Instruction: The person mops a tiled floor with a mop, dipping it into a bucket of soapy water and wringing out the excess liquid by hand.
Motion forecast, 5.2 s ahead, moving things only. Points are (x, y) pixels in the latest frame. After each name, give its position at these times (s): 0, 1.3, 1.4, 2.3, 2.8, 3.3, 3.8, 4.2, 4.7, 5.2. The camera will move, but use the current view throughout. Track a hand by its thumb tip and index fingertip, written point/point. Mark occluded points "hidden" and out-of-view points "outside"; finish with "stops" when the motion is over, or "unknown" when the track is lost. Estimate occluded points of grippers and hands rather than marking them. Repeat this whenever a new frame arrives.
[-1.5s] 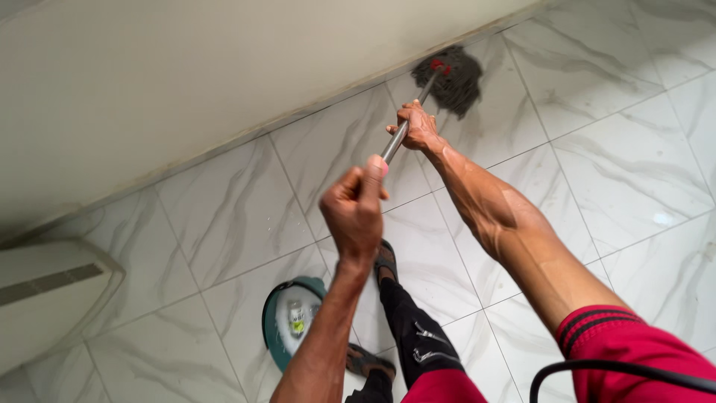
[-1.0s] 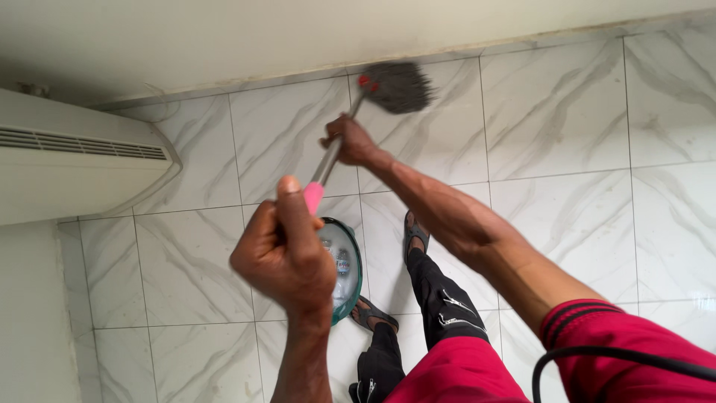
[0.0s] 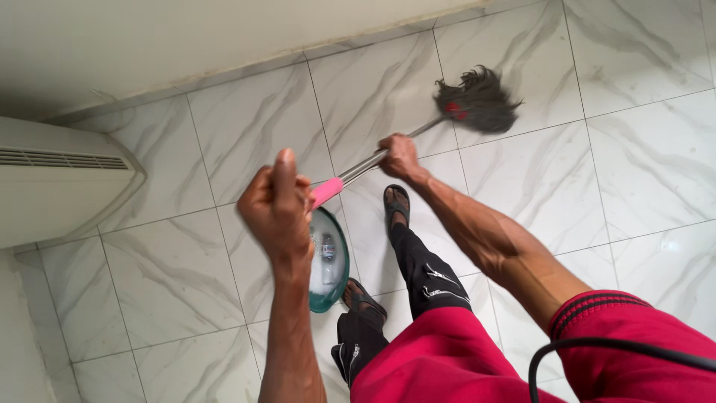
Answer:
grey string mop with metal handle and pink grip: (378, 158) (412, 320) (393, 342) outside outside outside outside outside outside outside
left hand: (287, 155)/(300, 193) outside outside outside outside outside outside outside outside outside
right hand: (381, 156)/(380, 149) (399, 264)/(405, 268) (377, 276)/(382, 278) (380, 362)/(381, 366) (430, 402)/outside (319, 400)/(324, 400) outside outside outside outside

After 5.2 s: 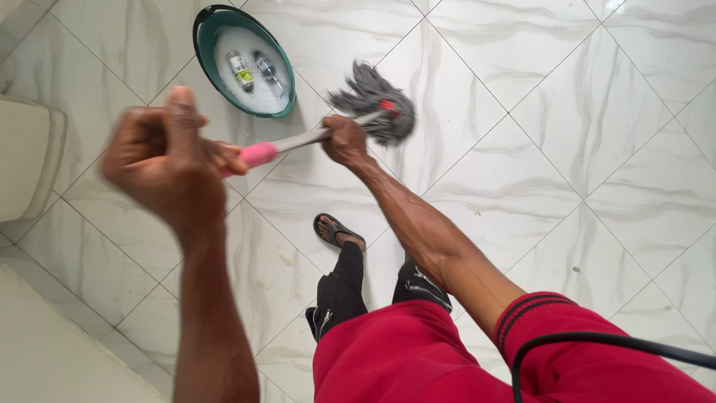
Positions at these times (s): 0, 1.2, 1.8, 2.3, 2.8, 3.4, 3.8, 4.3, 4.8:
grey string mop with metal handle and pink grip: (321, 134) outside outside outside outside outside outside outside (153, 141)
left hand: (182, 90)/(200, 133) outside unknown
right hand: (325, 133)/(327, 130) outside outside outside outside outside outside outside (189, 107)/(192, 101)

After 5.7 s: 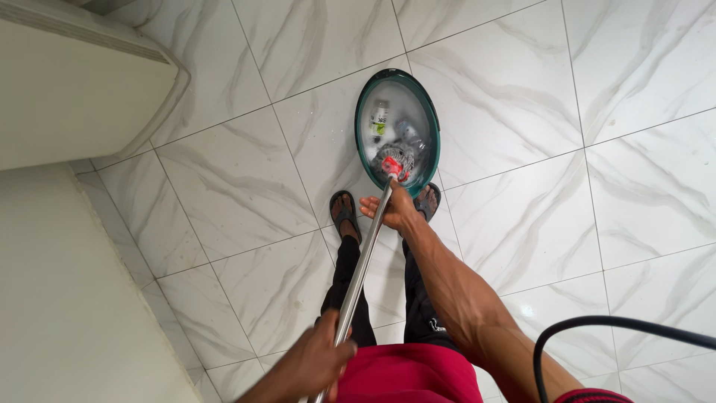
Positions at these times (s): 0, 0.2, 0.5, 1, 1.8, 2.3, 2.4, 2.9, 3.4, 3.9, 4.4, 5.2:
grey string mop with metal handle and pink grip: (362, 263) (363, 263) (372, 255) (391, 240) (394, 235) (401, 234) (405, 240) (408, 232) (398, 215) (415, 249) (405, 258) (417, 238)
left hand: (351, 345)/(345, 336) (340, 282)/(354, 309) (371, 159)/(402, 184) (402, 143)/(412, 149) (395, 160)/(408, 168) (386, 184)/(442, 178) (396, 188)/(434, 188) (440, 189)/(396, 160) (391, 171)/(437, 167) (388, 195)/(458, 190) (429, 217)/(436, 214) (461, 200)/(440, 186)
right hand: (386, 180)/(378, 189) (386, 188)/(377, 196) (383, 216)/(376, 224) (428, 165)/(439, 182) (479, 80)/(475, 86) (438, 123)/(418, 131) (434, 113)/(421, 123) (418, 109)/(430, 108) (468, 119)/(428, 104) (469, 90)/(438, 95) (425, 115)/(422, 114) (405, 121)/(404, 101)

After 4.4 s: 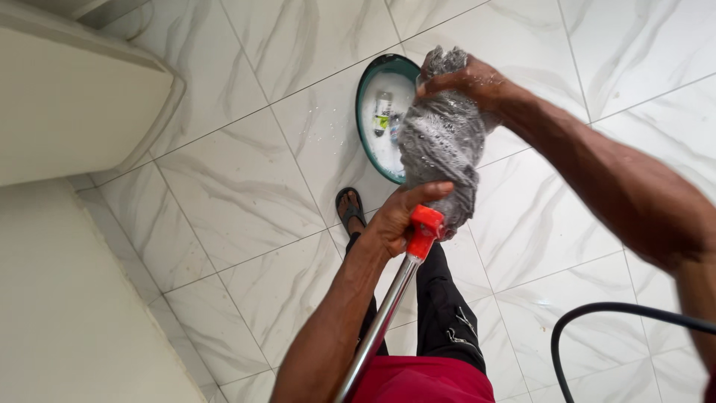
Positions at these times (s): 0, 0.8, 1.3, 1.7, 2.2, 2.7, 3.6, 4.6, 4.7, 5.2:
grey string mop with metal handle and pink grip: (421, 242) (431, 220) (426, 208) (416, 197) (387, 192) (443, 190) (411, 197) (460, 229) (455, 228) (447, 207)
left hand: (444, 188)/(449, 191) (474, 172)/(449, 165) (457, 155)/(436, 158) (440, 146)/(410, 139) (383, 124)/(402, 122) (478, 142)/(458, 125) (426, 113)/(440, 118) (492, 158)/(483, 138) (488, 154)/(477, 137) (472, 130)/(448, 115)
right hand: (427, 90)/(423, 92) (407, 97)/(404, 76) (390, 105)/(386, 83) (366, 83)/(383, 62) (449, 60)/(409, 70) (404, 71)/(428, 37) (437, 46)/(429, 65) (427, 94)/(436, 81) (419, 97)/(424, 78) (403, 98)/(400, 86)

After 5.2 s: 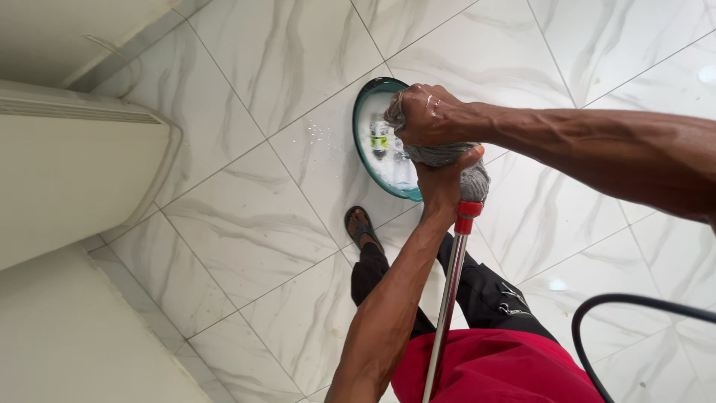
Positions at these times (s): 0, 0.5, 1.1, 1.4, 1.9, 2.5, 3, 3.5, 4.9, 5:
grey string mop with metal handle and pink grip: (463, 227) (420, 231) (505, 210) (598, 205) outside outside outside outside outside outside
left hand: (477, 154)/(449, 139) (437, 170)/(400, 152) (565, 155)/(535, 112) (594, 259)/(568, 207) (449, 185)/(433, 182) outside outside outside outside outside
right hand: (405, 131)/(399, 120) (381, 138)/(385, 131) (500, 209)/(484, 209) (650, 168)/(630, 186) outside outside outside outside outside outside

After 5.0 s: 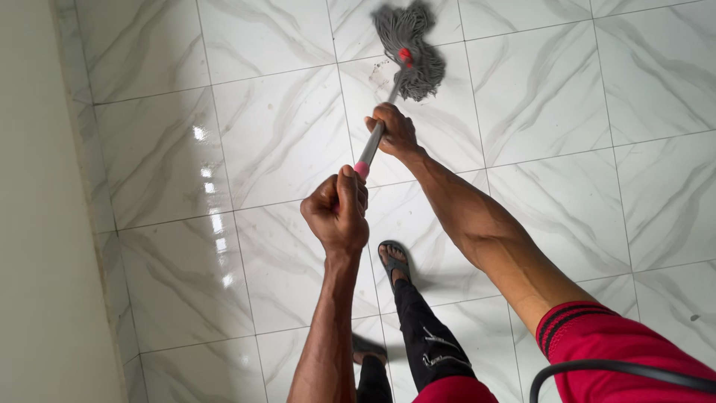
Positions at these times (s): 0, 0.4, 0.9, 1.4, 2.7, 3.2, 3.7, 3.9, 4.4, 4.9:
grey string mop with metal handle and pink grip: (380, 125) (372, 239) (282, 172) (235, 191) (59, 229) (89, 339) outside outside outside outside
left hand: (345, 169)/(356, 207) (281, 250)/(286, 294) (150, 203)/(174, 249) (102, 237)/(126, 285) outside outside outside outside outside outside
right hand: (366, 120)/(381, 126) (370, 213)/(387, 215) (297, 143)/(313, 154) (260, 167)/(271, 170) (123, 203)/(145, 200) (149, 290)/(170, 295) (20, 206)/(46, 199) (37, 212)/(56, 195) (12, 349)/(27, 332) (57, 284)/(67, 278)

